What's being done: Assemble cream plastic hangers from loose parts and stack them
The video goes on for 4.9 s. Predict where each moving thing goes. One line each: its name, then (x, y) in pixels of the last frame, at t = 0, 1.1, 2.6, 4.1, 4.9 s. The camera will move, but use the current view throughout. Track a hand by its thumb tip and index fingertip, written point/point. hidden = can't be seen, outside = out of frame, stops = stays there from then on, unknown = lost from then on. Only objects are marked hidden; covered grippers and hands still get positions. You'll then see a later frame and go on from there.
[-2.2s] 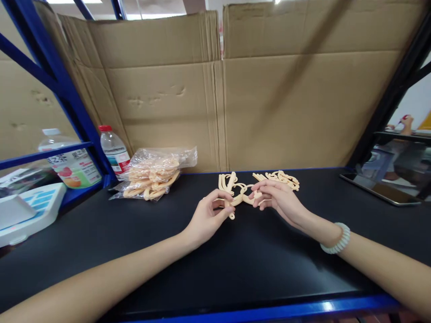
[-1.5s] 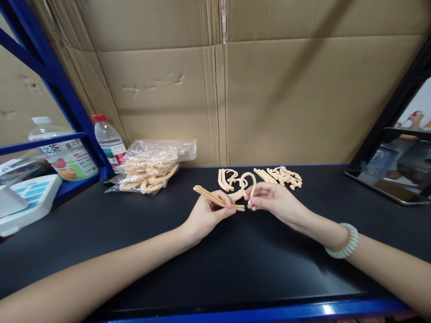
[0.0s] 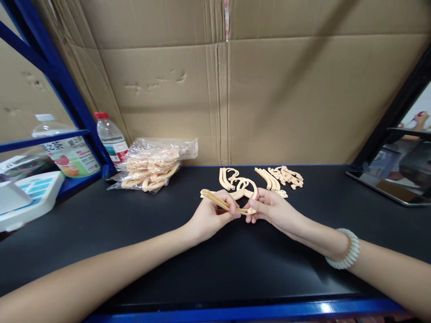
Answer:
cream plastic hanger arm: (222, 204) (222, 192) (222, 191) (217, 189) (222, 190)
cream plastic hanger hook: (252, 184) (253, 180) (245, 180) stops
cream plastic hanger arm: (265, 177) (265, 177) (270, 178) (270, 159) (253, 184)
left hand: (242, 213)/(233, 216) (243, 204)/(231, 196) (244, 205)/(233, 197) (244, 207)/(230, 197) (245, 211)/(234, 200)
right hand: (245, 200)/(254, 205) (243, 197)/(253, 201) (265, 178)/(262, 177) (267, 170)/(265, 173) (248, 197)/(246, 198)

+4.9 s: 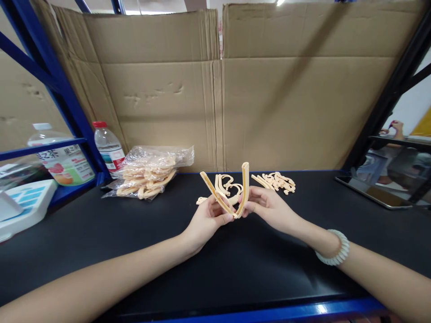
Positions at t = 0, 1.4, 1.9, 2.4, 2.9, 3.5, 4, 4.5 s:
cream plastic hanger arm: (216, 196) (202, 188) (217, 204) (220, 210) stops
cream plastic hanger hook: (238, 188) (230, 172) (238, 185) stops
cream plastic hanger arm: (246, 191) (252, 194) (258, 204) (259, 208) stops
left hand: (238, 217)/(228, 206) (208, 189)/(205, 187) (210, 203)/(205, 200) (209, 209)/(206, 207) (207, 208)/(210, 203) (210, 210)/(214, 205) (212, 204)/(213, 204) (209, 199)/(211, 201)
right hand: (240, 204)/(239, 204) (262, 196)/(265, 193) (274, 206)/(277, 202) (273, 209)/(277, 204) (273, 208)/(275, 202) (272, 189)/(275, 191) (280, 185)/(282, 189) (281, 184)/(278, 189)

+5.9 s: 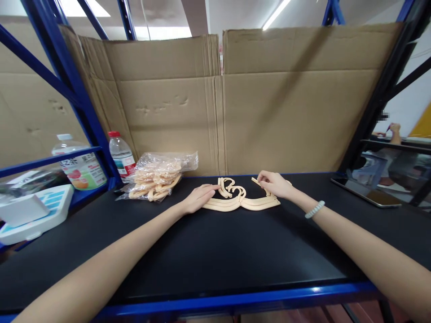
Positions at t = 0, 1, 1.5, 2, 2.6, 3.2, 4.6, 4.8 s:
cream plastic hanger arm: (220, 187) (202, 186) (213, 184) (227, 191) (222, 199) (222, 199) (224, 203) (224, 203)
cream plastic hanger hook: (230, 180) (229, 168) (248, 176) (248, 179) (249, 178) (246, 180) (245, 184) (244, 184)
left hand: (213, 191)/(221, 187) (204, 192)/(209, 193) (213, 190)/(217, 193) (231, 201)/(228, 191) (233, 203)/(228, 200) (232, 203)/(227, 201) (235, 207)/(233, 208) (234, 207)/(233, 208)
right hand: (263, 183)/(259, 184) (232, 169)/(231, 172) (251, 182)/(251, 178) (245, 194)/(246, 182) (244, 193)/(243, 197) (243, 193)/(243, 200) (241, 197)/(248, 201) (241, 198)/(249, 201)

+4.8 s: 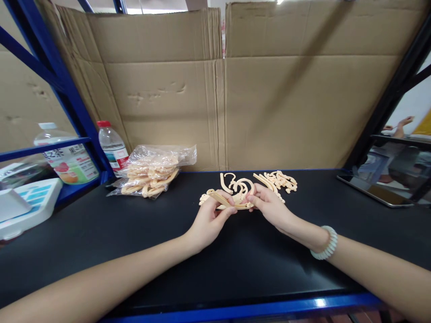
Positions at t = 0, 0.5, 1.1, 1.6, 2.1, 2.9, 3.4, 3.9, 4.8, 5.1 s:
cream plastic hanger arm: (225, 203) (225, 202) (219, 197) (223, 199) (223, 200) (222, 196) (220, 194) stops
cream plastic hanger hook: (249, 181) (247, 185) (253, 171) (248, 179) (249, 182) (243, 186) stops
cream plastic hanger arm: (263, 180) (263, 180) (263, 180) (263, 180) (263, 180) (263, 180) (263, 180) (263, 180) (269, 178) (260, 172)
left hand: (236, 207)/(234, 208) (237, 207)/(234, 208) (231, 201)/(226, 200) (235, 203)/(230, 203) (238, 206)/(232, 204) (245, 211)/(236, 203) (241, 208)/(232, 202) stops
right hand: (243, 196)/(252, 199) (246, 198)/(251, 201) (247, 188)/(250, 195) (244, 193)/(250, 199) (243, 195)/(252, 199) (239, 202)/(243, 204) (260, 181)/(257, 182) (270, 187)/(267, 192) (264, 177)/(259, 180) (265, 168)/(260, 169)

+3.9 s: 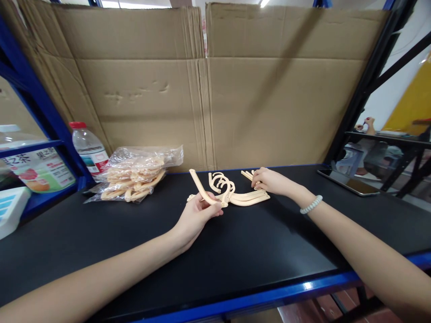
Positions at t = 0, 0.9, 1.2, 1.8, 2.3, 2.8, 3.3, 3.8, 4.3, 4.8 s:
cream plastic hanger arm: (203, 193) (202, 193) (201, 193) (201, 193) (204, 194) (203, 194) (198, 194) (187, 181) (204, 197) (209, 209)
cream plastic hanger hook: (230, 184) (230, 185) (228, 184) (224, 185) (225, 185) (226, 185) (224, 182) (219, 158) (230, 170) (231, 186)
cream plastic hanger arm: (251, 178) (254, 176) (242, 170) (238, 173) (235, 184) (235, 184) (238, 184) (243, 182) (248, 193) (249, 205)
left hand: (225, 204)/(216, 200) (225, 204)/(217, 200) (224, 204)/(216, 200) (224, 208)/(214, 200) (227, 211)/(215, 201) (226, 210)/(215, 202) (225, 206)/(213, 200) (199, 183)/(193, 180) (198, 198)/(192, 195) (201, 211)/(196, 209)
right hand: (256, 185)/(253, 190) (249, 176)/(245, 178) (248, 166)/(244, 168) (237, 189)/(235, 183) (229, 204)/(226, 199) (228, 205)/(228, 201) (224, 201)/(231, 198) (244, 185)/(248, 180) (258, 195)/(261, 191) (260, 203)/(263, 200)

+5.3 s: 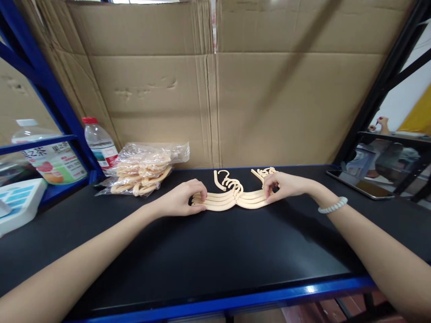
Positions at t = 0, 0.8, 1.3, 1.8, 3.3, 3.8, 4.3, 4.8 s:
cream plastic hanger arm: (217, 182) (217, 182) (217, 182) (217, 182) (205, 172) (210, 192) (212, 197) (214, 201)
cream plastic hanger hook: (226, 172) (226, 172) (226, 172) (226, 172) (234, 150) (241, 167) (238, 174) (241, 173)
left hand: (205, 207)/(204, 203) (216, 209)/(224, 199) (214, 202)/(221, 193) (205, 191)/(210, 189) (207, 169)/(207, 170) (215, 194)/(207, 191) (218, 200)/(218, 198) (220, 203)/(223, 202)
right hand: (267, 203)/(269, 200) (248, 206)/(246, 198) (252, 186)/(251, 189) (270, 172)/(264, 174) (230, 159)/(236, 163) (234, 188)/(238, 188) (233, 193)/(235, 197) (234, 194)/(241, 195)

